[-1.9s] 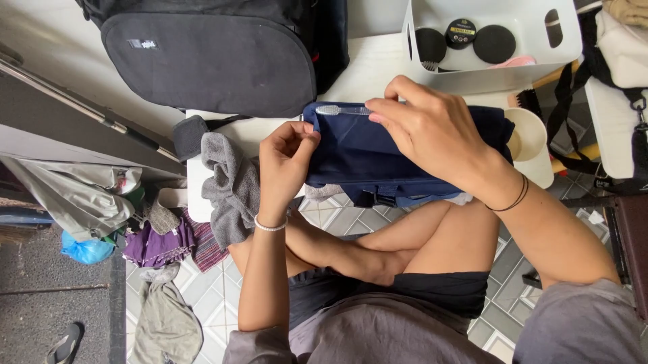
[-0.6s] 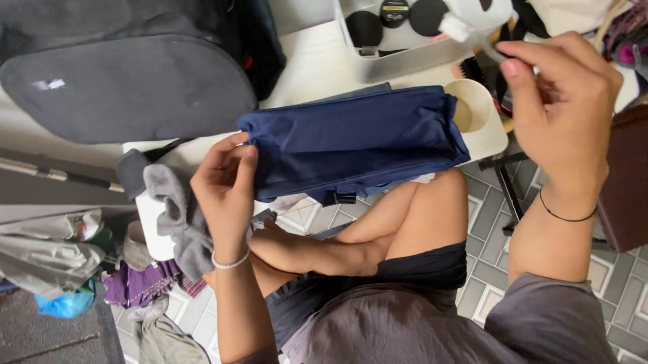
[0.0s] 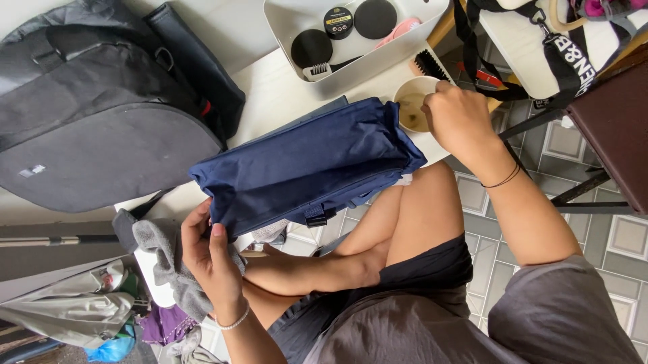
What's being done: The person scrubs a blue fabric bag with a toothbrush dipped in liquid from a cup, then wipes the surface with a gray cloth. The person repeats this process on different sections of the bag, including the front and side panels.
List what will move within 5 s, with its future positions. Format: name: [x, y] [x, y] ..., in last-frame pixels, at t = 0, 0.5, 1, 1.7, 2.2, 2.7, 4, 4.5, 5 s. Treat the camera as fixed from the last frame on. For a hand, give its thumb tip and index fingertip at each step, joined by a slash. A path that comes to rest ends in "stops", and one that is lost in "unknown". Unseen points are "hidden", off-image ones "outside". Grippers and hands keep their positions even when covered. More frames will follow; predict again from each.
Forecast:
clear plastic toothbrush: [421, 107] [438, 107] [443, 88] [240, 194] [235, 176] [211, 176] [227, 190] [231, 202] [248, 163]
navy blue fabric bag: [309, 170] [309, 172] [303, 171] [282, 194] [281, 193] [286, 189] [278, 188] [284, 194] [286, 186]
left hand: [214, 225]/[208, 207] [208, 210]/[193, 197] [204, 195]/[195, 192] [193, 190]/[204, 206] [192, 192]/[200, 214] [216, 215]/[196, 185] [174, 230]/[193, 181] [219, 231]/[183, 186] [218, 232]/[180, 185]
right hand: [438, 111]/[437, 117] [453, 103]/[446, 111] [461, 93]/[453, 94] [260, 179]/[245, 187] [251, 154]/[243, 169] [228, 159]/[218, 169] [249, 173]/[233, 184] [256, 181]/[234, 195] [267, 142]/[258, 157]

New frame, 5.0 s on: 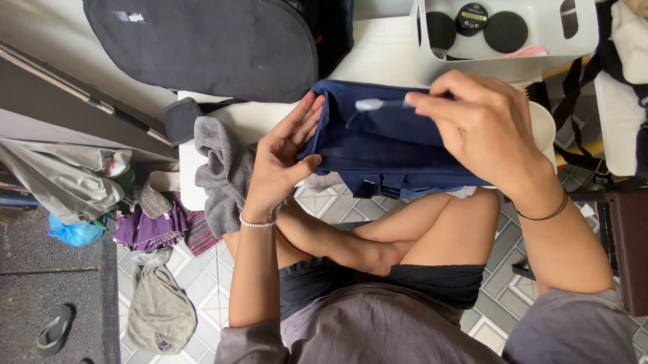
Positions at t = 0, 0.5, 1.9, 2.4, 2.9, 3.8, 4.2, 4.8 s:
clear plastic toothbrush: [396, 103] [365, 98] [368, 86] [367, 87] [410, 88] [405, 116] [446, 131] [460, 171]
navy blue fabric bag: [415, 142] [405, 142] [408, 140] [406, 144] [430, 142] [425, 145] [427, 143] [422, 138]
left hand: [324, 157]/[310, 97] [318, 161]/[312, 95] [314, 160]/[317, 91] [313, 160]/[312, 90] [348, 153]/[322, 84] [358, 169]/[323, 87] [359, 163]/[325, 82] [362, 167]/[327, 81]
right hand: [429, 91]/[411, 102] [390, 94]/[380, 100] [391, 77]/[384, 87] [389, 82]/[382, 88] [442, 83]/[425, 85] [434, 113]/[419, 116] [484, 122]/[460, 127] [511, 159]/[471, 166]

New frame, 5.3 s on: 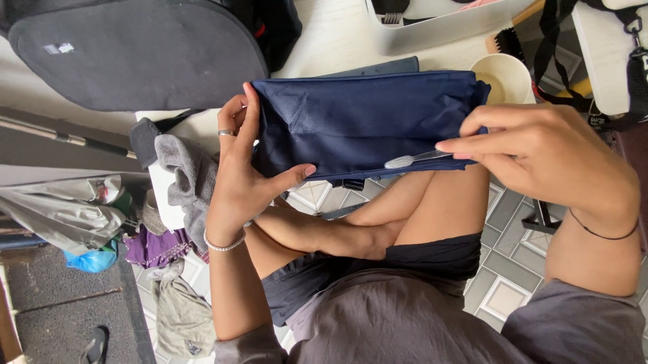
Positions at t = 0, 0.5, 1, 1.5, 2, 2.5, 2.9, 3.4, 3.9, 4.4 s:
clear plastic toothbrush: [427, 156] [346, 164] [456, 99] [458, 90] [445, 85] [450, 76] [374, 82] [414, 79] [453, 94] [493, 86]
navy blue fabric bag: [364, 126] [364, 124] [369, 127] [381, 127] [378, 129] [374, 128] [373, 132] [374, 130] [378, 128] [383, 127]
left hand: [312, 167]/[248, 86] [249, 138]/[246, 89] [302, 142]/[241, 84] [402, 154]/[353, 79] [399, 155]/[356, 80] [403, 155]/[326, 70] [403, 157]/[299, 65] [403, 154]/[308, 62] [403, 154]/[307, 64] [403, 150]/[343, 63]
right hand: [481, 138]/[442, 152] [377, 154]/[355, 154] [485, 105]/[471, 93] [496, 93]/[475, 87] [487, 78]/[459, 84] [507, 67]/[469, 74] [404, 71]/[391, 79] [449, 66]/[428, 75] [498, 86]/[468, 89] [540, 77]/[511, 81]

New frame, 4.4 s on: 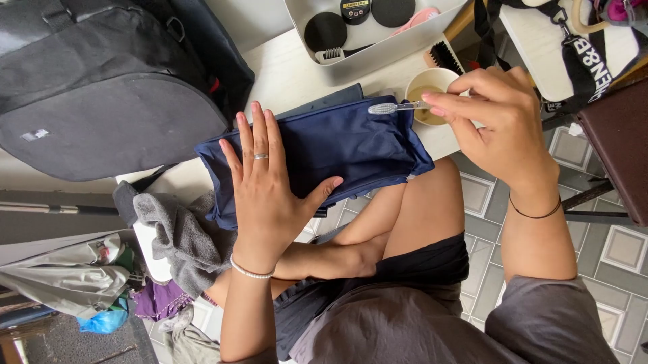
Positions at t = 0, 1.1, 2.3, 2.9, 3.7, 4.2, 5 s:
clear plastic toothbrush: [411, 105] [383, 105] [440, 106] [420, 89] [296, 124] [325, 114] [386, 106]
left hand: [342, 177]/[267, 112] [345, 175]/[260, 109] [342, 177]/[261, 115] [329, 175]/[254, 136] [333, 177]/[241, 133] [333, 178]/[253, 132] [334, 175]/[255, 129]
right hand: [450, 90]/[423, 99] [420, 92]/[395, 101] [457, 104]/[450, 113] [438, 95]/[427, 89] [318, 110]/[309, 116] [348, 102]/[339, 109] [411, 93]/[397, 106]

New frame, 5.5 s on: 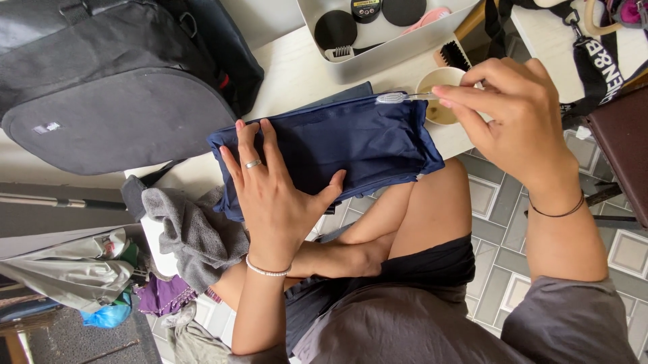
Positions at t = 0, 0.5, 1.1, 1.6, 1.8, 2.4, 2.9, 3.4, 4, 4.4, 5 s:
clear plastic toothbrush: [420, 96] [438, 99] [424, 105] [423, 98] [442, 104] [443, 120] [423, 109] [438, 146] [428, 111] [423, 111] [335, 118]
left hand: [343, 169]/[265, 123] [345, 170]/[269, 122] [345, 171]/[269, 121] [345, 172]/[269, 121] [345, 172]/[268, 121] [345, 175]/[269, 122] [345, 174]/[270, 120] [344, 174]/[269, 120] [345, 175]/[270, 121] [345, 176]/[269, 123] [315, 173]/[215, 142]
right hand: [448, 88]/[435, 95] [464, 93]/[452, 97] [454, 101]/[438, 104] [447, 95]/[436, 92] [461, 104]/[453, 99] [463, 118]/[454, 116] [441, 107]/[434, 105] [450, 160]/[455, 172] [449, 114]/[443, 121] [449, 113]/[438, 115] [355, 106]/[356, 117]

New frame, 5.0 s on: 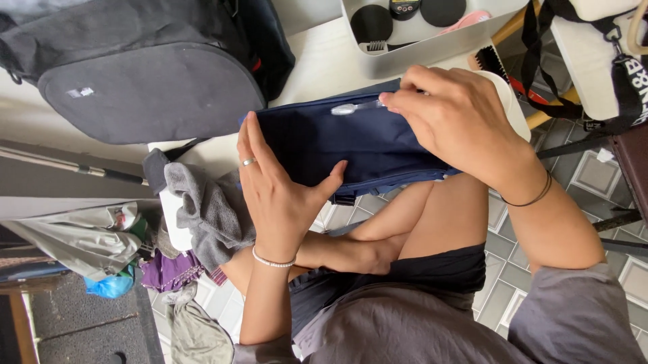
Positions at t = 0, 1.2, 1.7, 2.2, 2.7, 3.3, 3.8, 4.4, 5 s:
clear plastic toothbrush: [372, 104] [264, 111] [280, 122] [476, 68] [431, 73] [480, 102] [481, 97] [524, 104] [495, 104]
navy blue fabric bag: [354, 147] [338, 160] [339, 157] [358, 143] [362, 144] [364, 153] [355, 150] [384, 142] [390, 139]
left hand: [344, 158]/[251, 115] [286, 164]/[244, 131] [243, 157]/[259, 154] [270, 157]/[245, 137] [440, 186]/[452, 166] [470, 158]/[463, 105] [453, 163]/[456, 105] [463, 171]/[448, 115] [467, 171]/[452, 104]
right hand: [393, 93]/[393, 105] [287, 102]/[293, 110] [300, 121]/[304, 121] [462, 92]/[461, 65] [430, 93]/[429, 90] [455, 131]/[464, 131] [455, 124]/[446, 128] [536, 115]/[527, 111] [516, 106]/[502, 109]

